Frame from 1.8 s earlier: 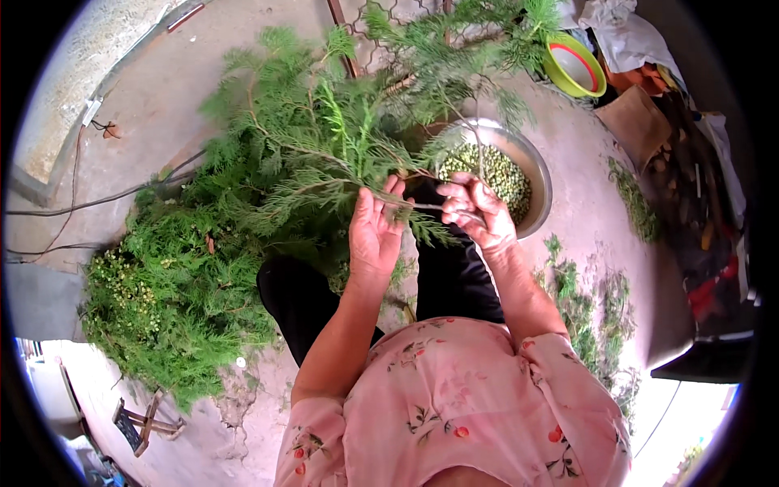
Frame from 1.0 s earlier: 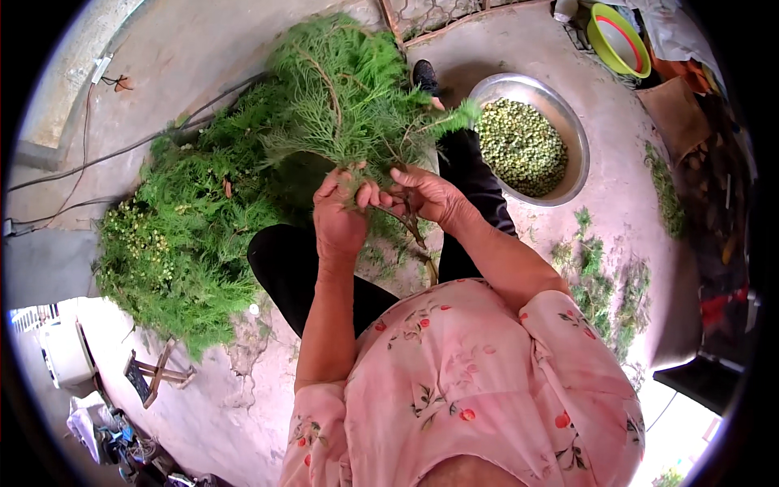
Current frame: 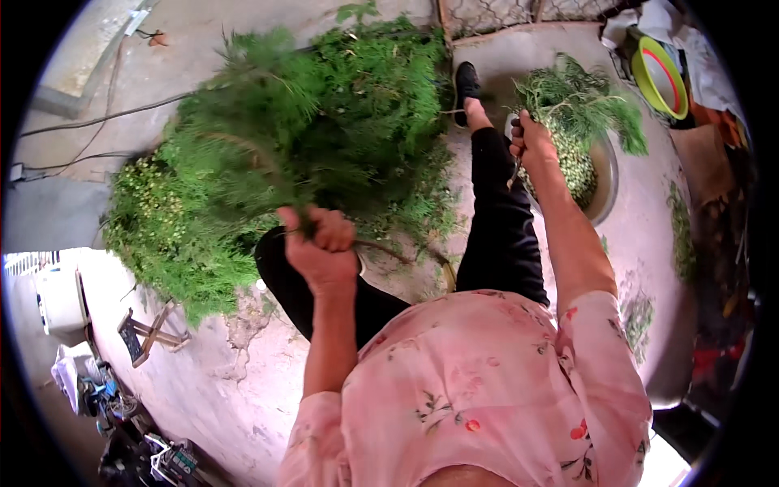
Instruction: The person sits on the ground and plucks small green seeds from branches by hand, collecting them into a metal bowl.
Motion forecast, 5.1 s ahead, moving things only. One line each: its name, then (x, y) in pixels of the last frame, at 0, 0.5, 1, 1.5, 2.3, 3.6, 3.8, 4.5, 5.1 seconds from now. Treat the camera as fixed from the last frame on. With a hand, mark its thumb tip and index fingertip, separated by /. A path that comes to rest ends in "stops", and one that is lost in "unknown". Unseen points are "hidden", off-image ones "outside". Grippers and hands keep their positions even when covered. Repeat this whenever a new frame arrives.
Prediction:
large cypress branch: (258, 146) (319, 101) (318, 129) (274, 113) (254, 67) (374, 117) (436, 127) (690, 376) (636, 326)
bunch of cypress twigs: (575, 107) (422, 132) (408, 46) (491, 56) (501, 45) hidden hidden hidden hidden
left hand: (276, 210)/(316, 220) (373, 159)/(388, 163) (342, 169)/(352, 179) (308, 181)/(316, 164) (275, 185)/(297, 164) (407, 172)/(413, 156) (408, 170)/(417, 165) (545, 178)/(543, 177) (558, 190)/(554, 191)
right hand: (523, 110)/(518, 123) (399, 204)/(405, 184) (457, 146)/(456, 157) (504, 139)/(502, 141) (498, 133)/(503, 142) (445, 218)/(466, 187) (443, 225)/(444, 235) (659, 386)/(652, 389) (608, 368)/(599, 374)

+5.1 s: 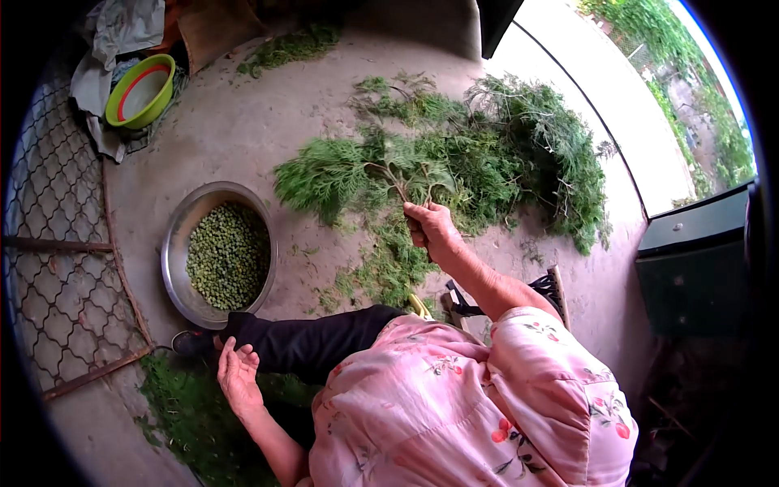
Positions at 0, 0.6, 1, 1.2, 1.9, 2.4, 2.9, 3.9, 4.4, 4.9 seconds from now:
large cypress branch: (353, 173) (637, 171) hidden hidden hidden hidden hidden hidden hidden hidden
small cypress sprig with seeds: hidden hidden hidden hidden hidden hidden (290, 388) (272, 406) (254, 449) (273, 468)
left hand: (226, 349)/(231, 336) (236, 358)/(240, 347) (220, 391)/(220, 381) (214, 452)/(213, 446) outside outside outside outside (260, 460)/(251, 461) (282, 479)/(270, 473)
right hand: (409, 203)/(417, 214) (575, 171)/(572, 175) (392, 191)/(391, 189) (274, 226)/(271, 225) (249, 379)/(248, 378) (283, 397)/(273, 392) (288, 374)/(284, 371) (266, 396)/(262, 390) (242, 445)/(246, 449) (229, 465)/(232, 465)

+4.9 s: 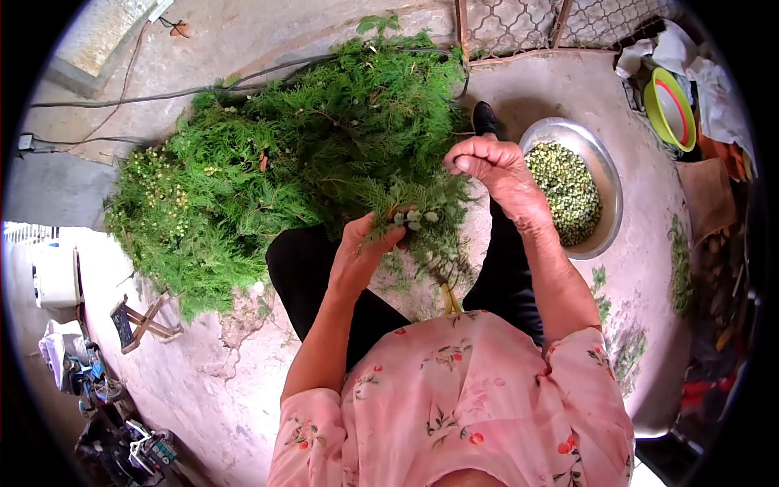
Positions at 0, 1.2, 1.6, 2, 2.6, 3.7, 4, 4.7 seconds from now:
small cypress sprig with seeds: (422, 222) (430, 268) (440, 276) (432, 264) (415, 253) (406, 237) (407, 235) (412, 234)
left hand: (402, 227)/(409, 210) (406, 262)/(416, 257) (411, 261)/(415, 268) (404, 253)/(415, 255) (412, 253)/(410, 243) (408, 245)/(409, 239) (398, 237)/(399, 229) (402, 239)/(396, 235)
right hand: (454, 165)/(446, 165) (442, 206)/(433, 195) (426, 257)/(408, 243) (447, 212)/(441, 204) (426, 240)/(420, 225) (446, 202)/(441, 199) (442, 220)/(435, 216) (447, 211)/(440, 211)

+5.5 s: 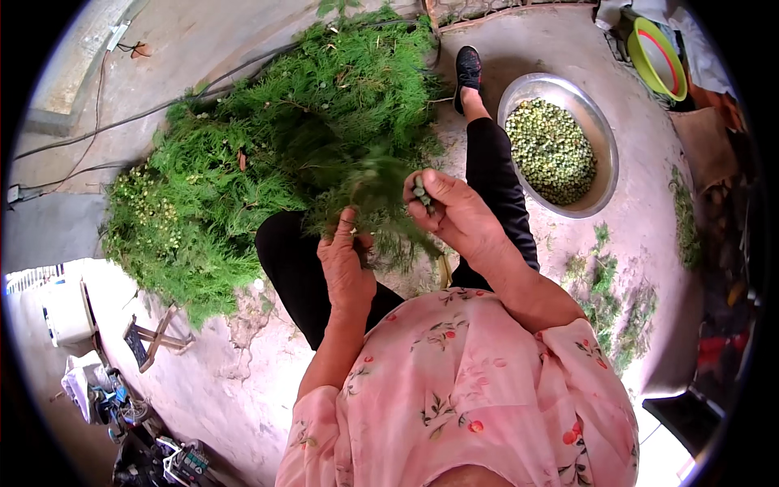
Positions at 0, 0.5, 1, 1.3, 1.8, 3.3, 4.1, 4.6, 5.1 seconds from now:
small cypress sprig with seeds: (375, 209) (371, 197) (385, 193) (405, 192) (402, 193) (401, 202) (384, 199) (398, 203) (402, 203)
handful of green seeds: (421, 192) (430, 191) (545, 137) hidden hidden hidden hidden hidden hidden
left hand: (350, 214)/(353, 215) (376, 201)/(380, 194) (368, 204)/(374, 203) (388, 209)/(387, 201) (413, 227)/(404, 206) (414, 213)/(417, 205) (408, 221)/(402, 210) (404, 216)/(403, 210) (408, 216)/(410, 213)
right hand: (428, 171)/(414, 185) (449, 171)/(425, 180) (558, 129)/(550, 121) (527, 144)/(523, 136) (420, 204)/(420, 204) (428, 204)/(431, 193) (416, 212)/(422, 196) (454, 177)/(451, 171) (428, 203)/(427, 195)

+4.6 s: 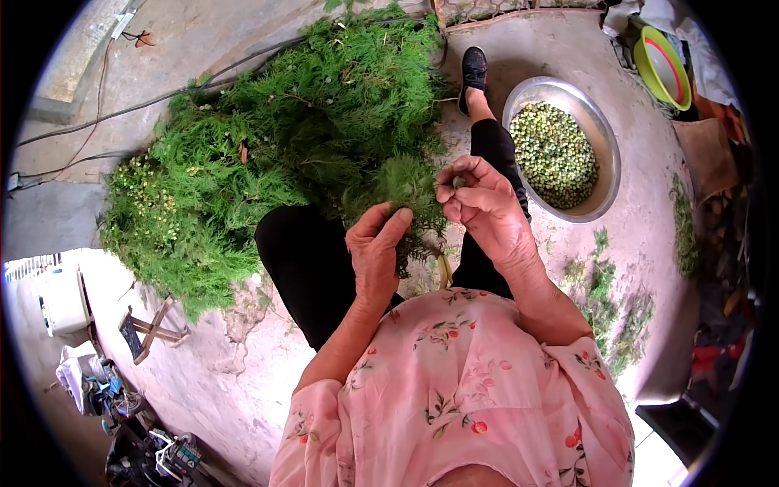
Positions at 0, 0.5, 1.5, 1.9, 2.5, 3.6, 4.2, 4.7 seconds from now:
small cypress sprig with seeds: (402, 201) (406, 202) (403, 202) (400, 202) (413, 212) (406, 204) (398, 203) (390, 195)
handful of green seeds: (459, 183) hidden hidden (455, 190) hidden (472, 206) hidden hidden
left hand: (408, 214)/(407, 208) (412, 214)/(414, 211) (409, 221)/(411, 218) (413, 224)/(413, 224) (407, 229)/(409, 225) (374, 212)/(375, 217) (351, 197)/(366, 209) (339, 210)/(362, 199)
right hand: (459, 177)/(456, 171) (432, 202)/(431, 194) (432, 213)/(425, 209) (446, 192)/(439, 186) (446, 186)/(436, 188) (476, 177)/(467, 168) (586, 154)/(577, 149) (385, 264)/(371, 246)

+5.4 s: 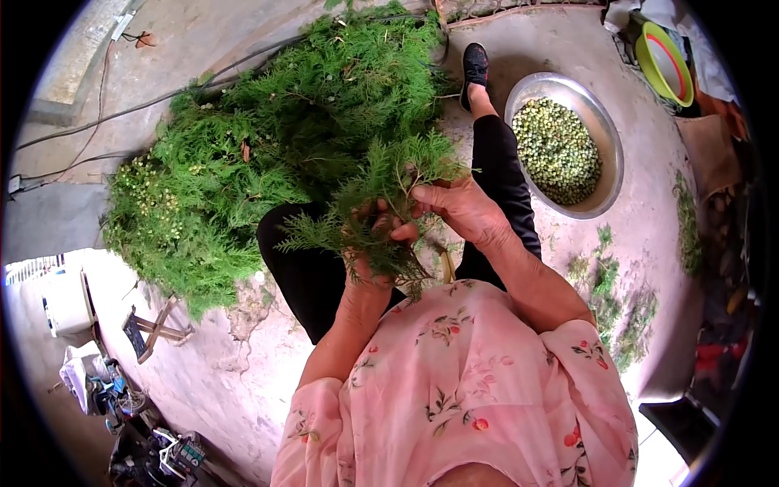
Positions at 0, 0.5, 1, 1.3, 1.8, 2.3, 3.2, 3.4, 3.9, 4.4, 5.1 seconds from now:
small cypress sprig with seeds: (383, 205) (385, 199) (386, 202) (387, 203) (380, 187) (380, 172) (432, 192) (458, 178) hidden hidden hidden
left hand: (360, 202)/(379, 200) (366, 201)/(379, 197) (356, 198)/(372, 201) (362, 200)/(377, 202) (328, 190)/(345, 191) (345, 179)/(366, 168) (413, 159)/(401, 137) (373, 137)/(362, 120) (263, 114)/(268, 111) (256, 123)/(261, 121) (262, 113)/(270, 111)
right hand: (418, 187)/(408, 169) (418, 191)/(411, 177) (427, 196)/(429, 187) (441, 186)/(441, 180) (613, 147)/(615, 137) (422, 234)/(421, 211) (478, 217)/(470, 203) (526, 206)/(520, 195) (652, 311)/(653, 311) (428, 166)/(431, 163) (432, 158)/(432, 159)

